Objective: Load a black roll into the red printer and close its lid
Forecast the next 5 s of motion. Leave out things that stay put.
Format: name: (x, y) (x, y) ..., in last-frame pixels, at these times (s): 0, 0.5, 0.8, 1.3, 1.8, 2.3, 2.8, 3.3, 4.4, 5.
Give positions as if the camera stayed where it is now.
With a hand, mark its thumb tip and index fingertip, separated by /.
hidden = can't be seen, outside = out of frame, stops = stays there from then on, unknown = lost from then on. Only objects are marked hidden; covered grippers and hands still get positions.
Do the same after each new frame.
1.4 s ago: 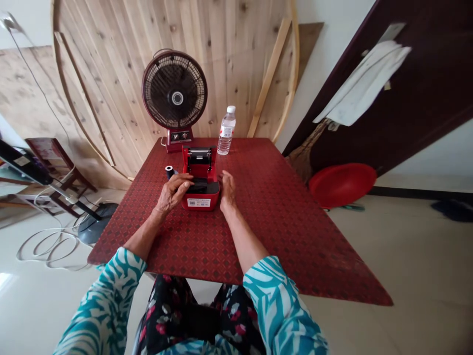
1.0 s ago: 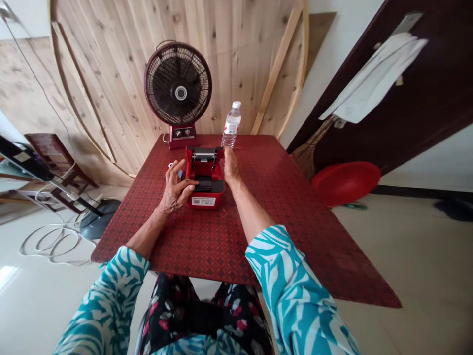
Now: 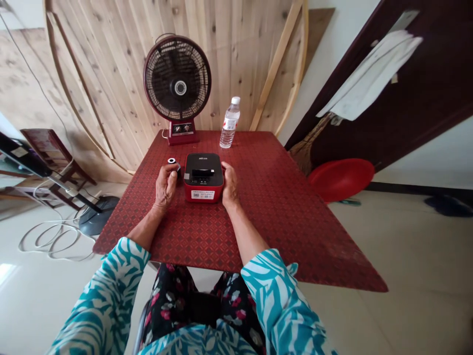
black roll with white core: (203, 171) (203, 171) (203, 171) (203, 171) (203, 171) (203, 171) (203, 170) hidden (167, 178) (167, 178)
black roll with white core: (172, 164) (172, 164) (172, 164) (172, 164) (172, 164) (172, 164) (172, 164) (172, 164) (172, 164) (165, 152)
left hand: (176, 173)/(178, 168) (186, 173)/(181, 178) (186, 174)/(181, 176) (188, 176)/(182, 176) (188, 175)/(181, 175) (177, 156)/(173, 156) (201, 168)/(204, 168) unknown

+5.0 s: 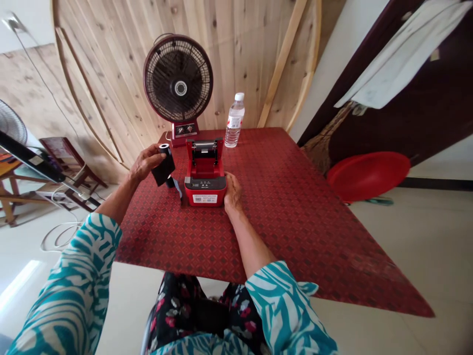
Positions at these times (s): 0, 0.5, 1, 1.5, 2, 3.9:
black roll with white core: (166, 156) (204, 170) (203, 174) (205, 175) hidden hidden
left hand: (168, 156)/(169, 151) (201, 176)/(209, 174) (205, 168)/(207, 171) (201, 183)/(204, 180) (199, 185)/(197, 179) (180, 178)/(178, 164)
right hand: (228, 175)/(222, 173) (227, 175)/(221, 171) (227, 174)/(221, 171) (233, 159)/(228, 158) (232, 156)/(220, 161) unknown

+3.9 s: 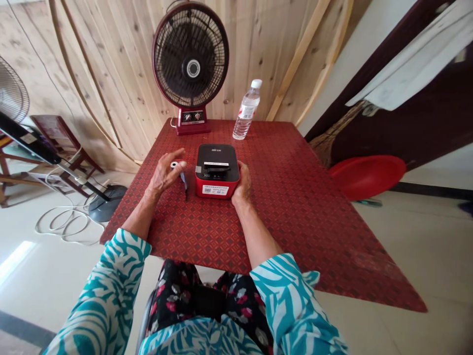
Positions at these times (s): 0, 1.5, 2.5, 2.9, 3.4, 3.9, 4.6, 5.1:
black roll with white core: (175, 169) (175, 169) (175, 169) (175, 169) (175, 169) (175, 169) (174, 168) (214, 157)
black roll with white core: hidden hidden hidden (224, 161) (201, 133) (187, 153) stops
left hand: (189, 167)/(186, 152) (198, 171)/(198, 162) unknown

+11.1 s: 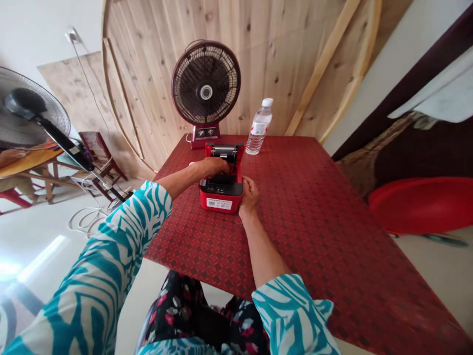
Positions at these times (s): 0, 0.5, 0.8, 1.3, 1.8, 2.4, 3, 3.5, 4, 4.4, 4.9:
black roll with white core: (220, 176) (220, 175) (205, 156) (190, 179) (189, 175) stops
black roll with white core: (193, 167) (193, 167) (193, 167) (193, 167) (194, 168) (198, 158) (220, 176) stops
left hand: (219, 180)/(224, 180) (219, 177)/(227, 174) (204, 165)/(203, 155) (190, 183)/(187, 177) (193, 173)/(195, 163) (196, 162)/(203, 156) (215, 177)/(225, 181) (215, 177)/(215, 180) (212, 183)/(215, 186) (211, 184)/(210, 186) (212, 193)/(210, 175)
right hand: (244, 181)/(238, 177) (244, 180)/(237, 176) (244, 180)/(237, 177) (244, 180)/(238, 177) (244, 180)/(238, 177) (243, 179)/(237, 176) (243, 179)/(236, 175) (243, 179)/(237, 175) (247, 148)/(242, 147) (251, 159)/(237, 164) (249, 172)/(235, 174)

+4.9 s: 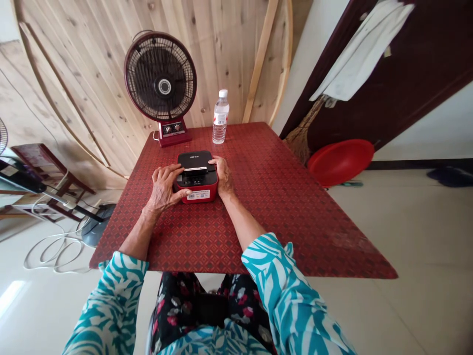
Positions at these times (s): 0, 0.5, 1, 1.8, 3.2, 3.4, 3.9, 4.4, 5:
black roll with white core: (198, 171) (198, 171) (198, 171) (198, 171) (198, 171) (198, 171) (202, 164) (200, 167) (200, 158)
left hand: (191, 188)/(185, 171) (190, 192)/(183, 174) (193, 191)/(186, 173) (181, 173)/(178, 171) (182, 180)/(181, 172) (181, 175)/(181, 170) (194, 169)/(197, 167) (197, 173)/(203, 174) (193, 164)/(196, 153)
right hand: (220, 161)/(208, 165) (219, 162)/(208, 165) (226, 166)/(219, 161) (224, 169)/(219, 167) stops

